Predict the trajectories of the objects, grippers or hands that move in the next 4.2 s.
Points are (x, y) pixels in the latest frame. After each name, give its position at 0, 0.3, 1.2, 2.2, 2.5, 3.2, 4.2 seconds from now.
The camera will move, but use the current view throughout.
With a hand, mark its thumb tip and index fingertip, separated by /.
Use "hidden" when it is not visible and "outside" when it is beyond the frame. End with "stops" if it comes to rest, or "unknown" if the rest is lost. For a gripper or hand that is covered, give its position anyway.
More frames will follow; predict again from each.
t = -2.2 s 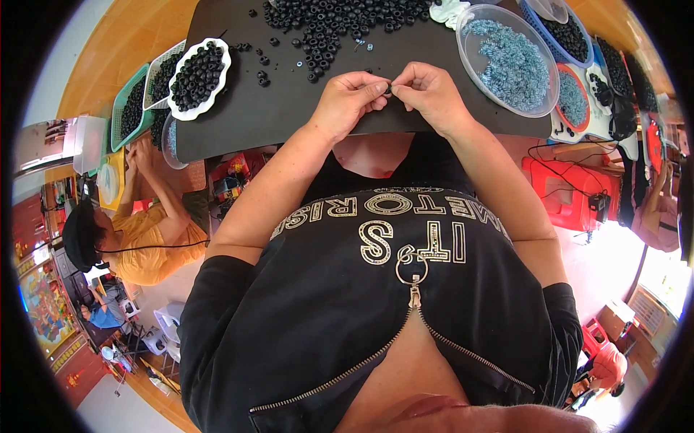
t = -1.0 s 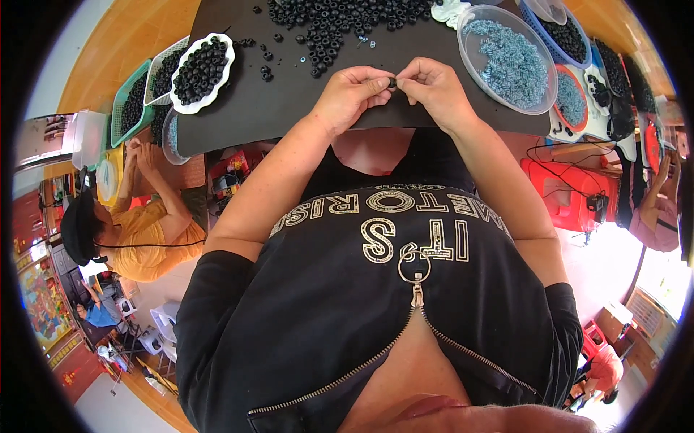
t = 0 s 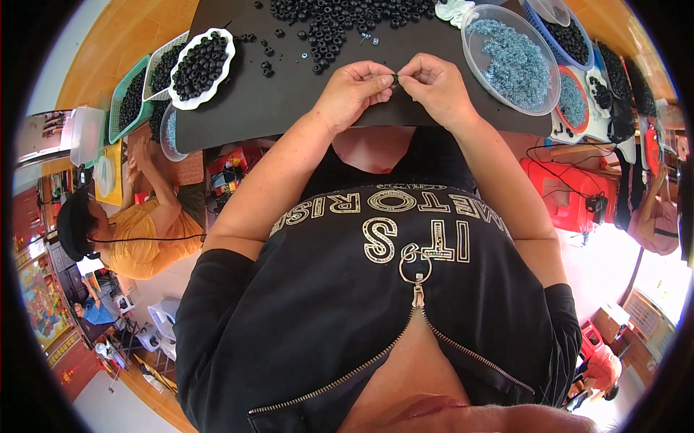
right hand: (401, 79)/(403, 80) (401, 77)/(397, 64) (393, 85)/(391, 69) (396, 90)/(400, 77) (397, 86)/(403, 72) outside (395, 77)/(394, 68)

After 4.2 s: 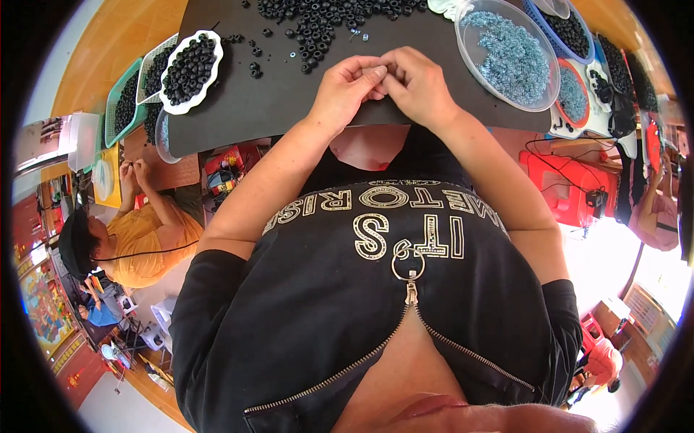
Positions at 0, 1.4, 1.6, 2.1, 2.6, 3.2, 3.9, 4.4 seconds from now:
black plastic bead: hidden (363, 57) (366, 59) (367, 61) (375, 63) (375, 74) (381, 73) (382, 73)
left hand: (376, 68)/(382, 65) (353, 57)/(363, 52) (357, 57)/(367, 52) (359, 61)/(367, 54) (366, 65)/(374, 57) (365, 71)/(374, 64) (373, 73)/(382, 67) (374, 74)/(382, 65)
right hand: (387, 74)/(386, 65) (383, 37)/(377, 31) (397, 15)/(401, 9) (395, 22)/(396, 16) (404, 57)/(404, 52) (386, 71)/(382, 66) (394, 73)/(389, 68) (392, 76)/(389, 70)

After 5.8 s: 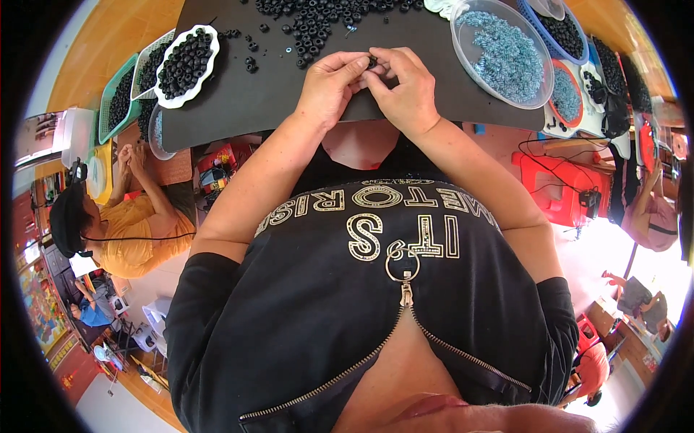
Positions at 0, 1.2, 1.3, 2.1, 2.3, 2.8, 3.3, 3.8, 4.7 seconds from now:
black plastic bead: (372, 62) (373, 64) (373, 64) (373, 65) (373, 64) (374, 61) (391, 62) (389, 60) (400, 35)
right hand: (371, 73)/(374, 51) (375, 72)/(377, 53) (374, 72)/(376, 54) (380, 62)/(375, 59) (380, 62)/(375, 59) (377, 74)/(377, 56) (387, 69)/(392, 58) (387, 66)/(392, 50) (391, 33)/(388, 19)

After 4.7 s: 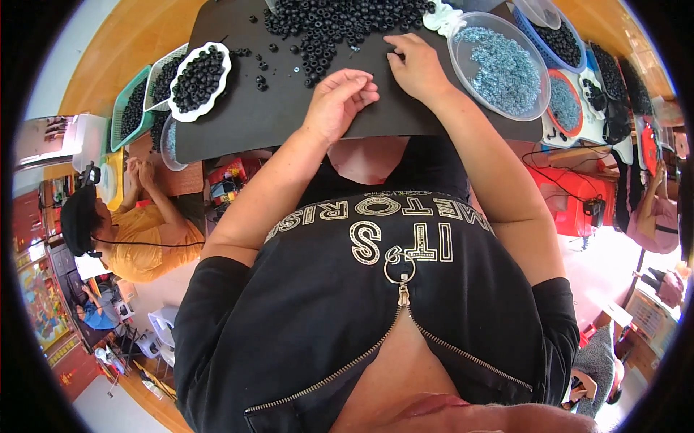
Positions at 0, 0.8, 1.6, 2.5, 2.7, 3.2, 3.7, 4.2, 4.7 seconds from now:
black plastic bead: (399, 54) (379, 77) (373, 88) (375, 90) (373, 91) (372, 89) (369, 88) (370, 88) (389, 81)
left hand: (359, 78)/(368, 77) (368, 79)/(375, 77) (366, 85)/(372, 78) (370, 86)/(374, 79) (367, 87)/(373, 79) (365, 86)/(370, 78) (363, 86)/(368, 78) (364, 85)/(368, 78) (380, 80)/(389, 74)
right hand: (391, 53)/(388, 38) (380, 82)/(377, 61) (392, 68)/(386, 63) (461, 41)/(463, 39) (465, 44)/(465, 40) (474, 54)/(471, 51) (468, 64)/(464, 61) (476, 51)/(473, 48) (445, 77)/(441, 72)

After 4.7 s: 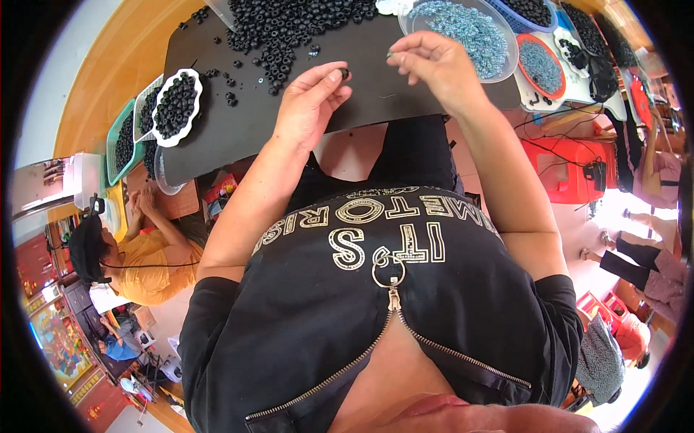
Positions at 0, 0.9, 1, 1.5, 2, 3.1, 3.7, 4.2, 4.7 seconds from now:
black plastic bead: (344, 74) (373, 91) (372, 90) (378, 93) (378, 97) (378, 103) (381, 103) stops
small translucent blue insert: (389, 54) (384, 83) (383, 87) (387, 89) hidden hidden hidden hidden hidden
left hand: (334, 74)/(344, 66) (362, 91)/(373, 85) (361, 89)/(372, 83) (367, 93)/(377, 87) (367, 95)/(377, 91) (368, 101)/(376, 98) (370, 103)/(376, 97) (372, 106)/(378, 103) (375, 106)/(381, 104)
right hand: (397, 58)/(393, 54) (387, 95)/(382, 89) (386, 89)/(396, 92) (400, 93)/(388, 84) (388, 97)/(381, 89) (391, 105)/(384, 100) (389, 101)/(384, 98) (390, 103)/(389, 101) (393, 103)/(389, 103)

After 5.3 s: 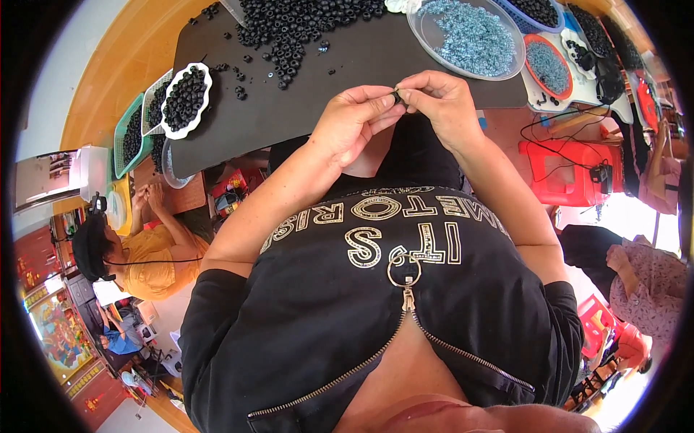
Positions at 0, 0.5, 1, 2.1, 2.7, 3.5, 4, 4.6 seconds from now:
left hand: (388, 96)/(393, 93) (389, 102)/(395, 101) (387, 94)/(394, 94) (387, 96)/(393, 97) (385, 98)/(392, 98) (389, 100)/(396, 96) (395, 97)/(400, 98) outside
right hand: (404, 92)/(400, 88) (404, 99)/(398, 97) (401, 105)/(397, 84) (401, 108)/(402, 85) (401, 111)/(399, 92) (406, 94)/(402, 93) (408, 101)/(408, 96) (454, 126)/(449, 125)

